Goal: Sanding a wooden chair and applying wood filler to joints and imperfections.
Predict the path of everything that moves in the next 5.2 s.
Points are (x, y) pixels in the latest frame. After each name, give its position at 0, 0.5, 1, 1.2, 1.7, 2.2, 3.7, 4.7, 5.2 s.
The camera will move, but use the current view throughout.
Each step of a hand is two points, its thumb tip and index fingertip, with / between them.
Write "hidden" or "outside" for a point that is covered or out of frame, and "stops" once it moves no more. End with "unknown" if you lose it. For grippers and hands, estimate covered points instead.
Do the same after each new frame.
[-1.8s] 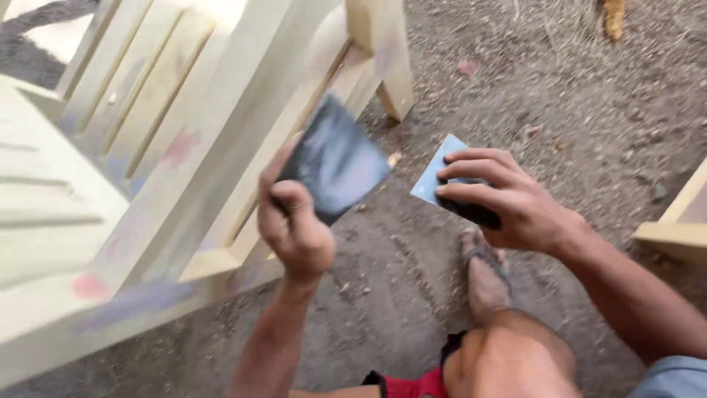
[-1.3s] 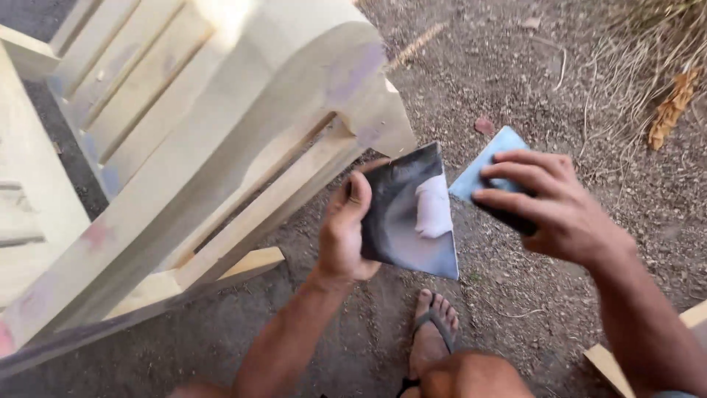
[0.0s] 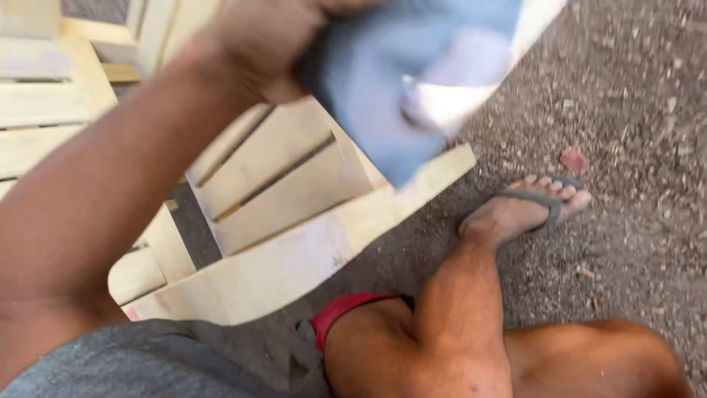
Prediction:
metal scraper with a blob of pink filler: (409, 77) (451, 101) (445, 131) (450, 108) (284, 199) (124, 286) (217, 224) outside outside
metal putty spreader with black grip: hidden (634, 206) (554, 170) (535, 156) (567, 182) (640, 163) hidden hidden outside
left hand: outside/(393, 25) (455, 32)/(484, 37) (461, 79)/(481, 81) (436, 47)/(429, 56) unknown
right hand: (587, 207)/(578, 187) (619, 252)/(609, 210) (526, 220)/(494, 215) (525, 227)/(478, 188) (575, 212)/(545, 171) (671, 221)/(625, 135) unknown

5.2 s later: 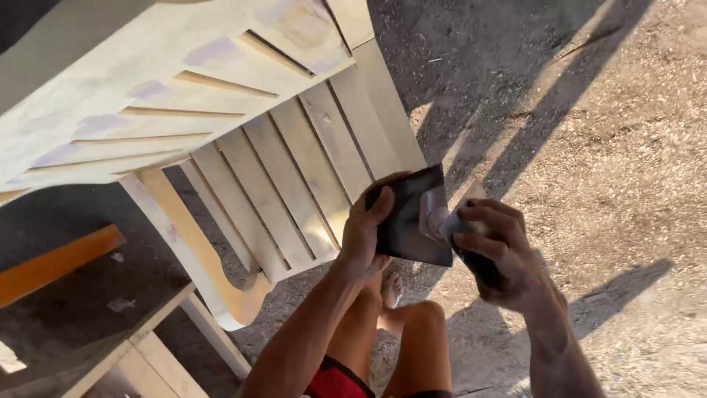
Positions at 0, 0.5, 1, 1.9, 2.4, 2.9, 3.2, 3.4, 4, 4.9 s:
metal scraper with a blob of pink filler: (415, 218) (366, 154) (308, 194) (334, 218) (325, 232) (185, 301) (126, 334) (127, 347) (141, 342) (252, 296)
metal putty spreader with black grip: (473, 245) (438, 160) (394, 71) (394, 101) (371, 195) (281, 258) (154, 236) (142, 205) (137, 191) (285, 284)
left hand: (388, 191)/(405, 177) (345, 137)/(361, 122) (282, 187)/(294, 171) (307, 209)/(324, 193) (293, 224)/(314, 202) (160, 304)/(170, 277) (107, 337)/(119, 315) (112, 349)/(124, 335) (127, 341)/(137, 326) (223, 285)/(241, 265)
right hand: (456, 251)/(454, 235) (439, 190)/(404, 185) (364, 116)/(373, 73) (381, 126)/(371, 104) (384, 221)/(361, 209) (307, 285)/(261, 285) (149, 267)/(144, 232) (129, 235)/(129, 200) (137, 205)/(117, 188) (291, 316)/(270, 292)

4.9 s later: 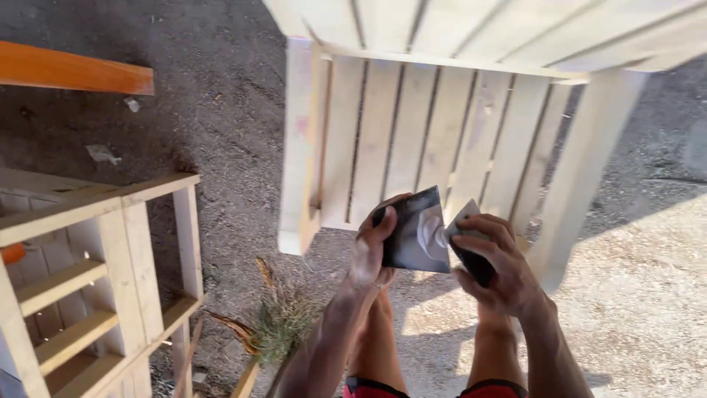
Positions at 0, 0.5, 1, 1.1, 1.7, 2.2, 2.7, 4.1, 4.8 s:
metal scraper with a blob of pink filler: (415, 232) outside (648, 373) (626, 379) (585, 352) (702, 333) outside outside outside
metal putty spreader with black grip: (470, 241) outside outside outside outside outside outside outside outside
left hand: (396, 206)/(409, 195) outside (644, 329)/(637, 332) (619, 332)/(616, 338) (582, 315)/(574, 319) (699, 296)/(686, 300) outside outside outside
right hand: (451, 273)/(450, 240) outside outside outside outside outside outside outside outside

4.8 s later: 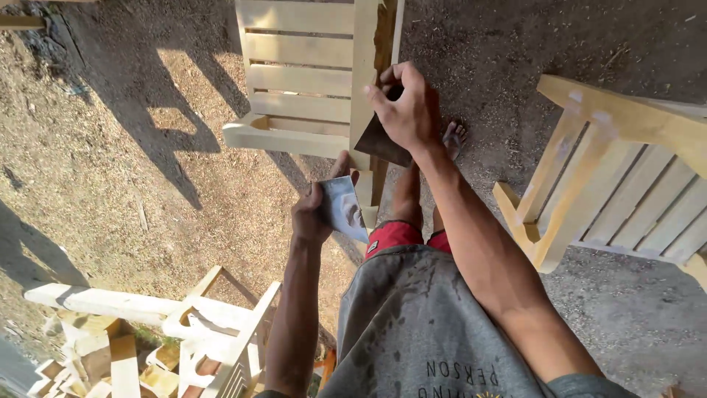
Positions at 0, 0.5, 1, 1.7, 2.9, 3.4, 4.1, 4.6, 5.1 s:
metal scraper with a blob of pink filler: (342, 207) (342, 208) (325, 214) (599, 258) (502, 234) stops
metal putty spreader with black grip: (383, 133) (387, 136) (417, 130) (663, 355) outside outside outside outside outside
left hand: (316, 187)/(333, 187) (318, 190)/(340, 163) (311, 195)/(333, 170) (631, 225)/(634, 204) (496, 219)/(503, 216) (494, 218)/(498, 218) (500, 221)/(503, 223) stops
right hand: (367, 89)/(382, 85) (374, 88)/(374, 97) (441, 99)/(421, 103) (627, 347)/(677, 335) outside outside (701, 212)/outside outside (695, 146)/outside

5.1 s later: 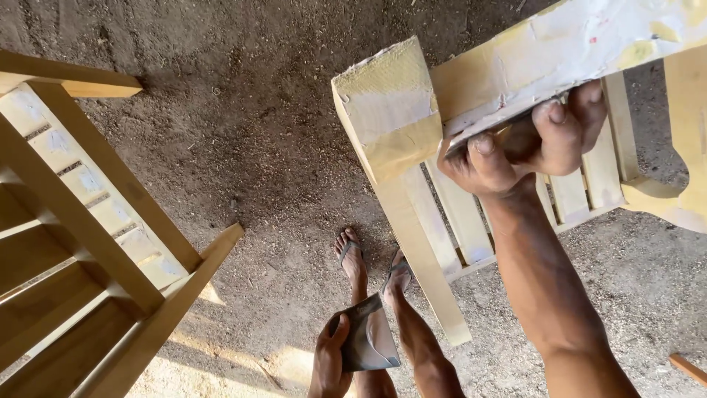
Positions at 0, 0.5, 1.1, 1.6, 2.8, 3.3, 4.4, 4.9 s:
metal scraper with a blob of pink filler: (366, 336) (371, 343) (376, 346) (375, 349) (409, 268) (352, 260) (335, 289) (351, 290)
metal putty spreader with black grip: (514, 124) (560, 145) (497, 144) (497, 142) (471, 259) (585, 162) (608, 82) (626, 80)
left hand: (343, 318)/(360, 312) (348, 321)/(364, 315) (356, 324)/(372, 318) (354, 326)/(372, 322) (394, 235)/(413, 226) (318, 243)/(339, 229) (305, 265)/(329, 260) (323, 264)/(347, 263)
right hand: (391, 116)/(472, 146) (519, 139)/(524, 159) (451, 132)/(462, 142) (441, 121)/(448, 141) (493, 281)/(456, 297) (527, 143)/(536, 187) (566, 61)/(590, 86) (566, 57)/(621, 65)

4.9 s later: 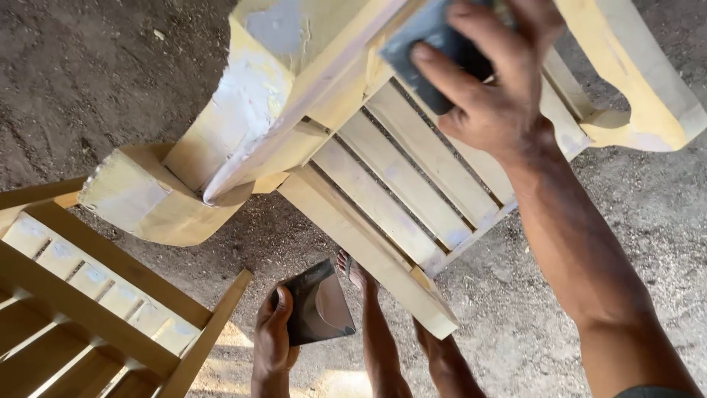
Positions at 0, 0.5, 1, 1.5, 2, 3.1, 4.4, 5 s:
metal scraper with a blob of pink filler: (316, 305) (331, 314) (346, 322) (359, 322) (363, 324) (388, 305) (318, 273) (336, 268)
metal putty spreader with black grip: (439, 53) (429, 53) (418, 53) (443, 72) (401, 57) (434, 61) (435, 116) (402, 76)
left hand: (282, 289)/(308, 281) (301, 296)/(323, 289) (317, 302)/(343, 299) (332, 301)/(353, 296) (336, 302)/(360, 298) (359, 284)/(379, 296) (284, 265)/(300, 245) (304, 258)/(322, 244)

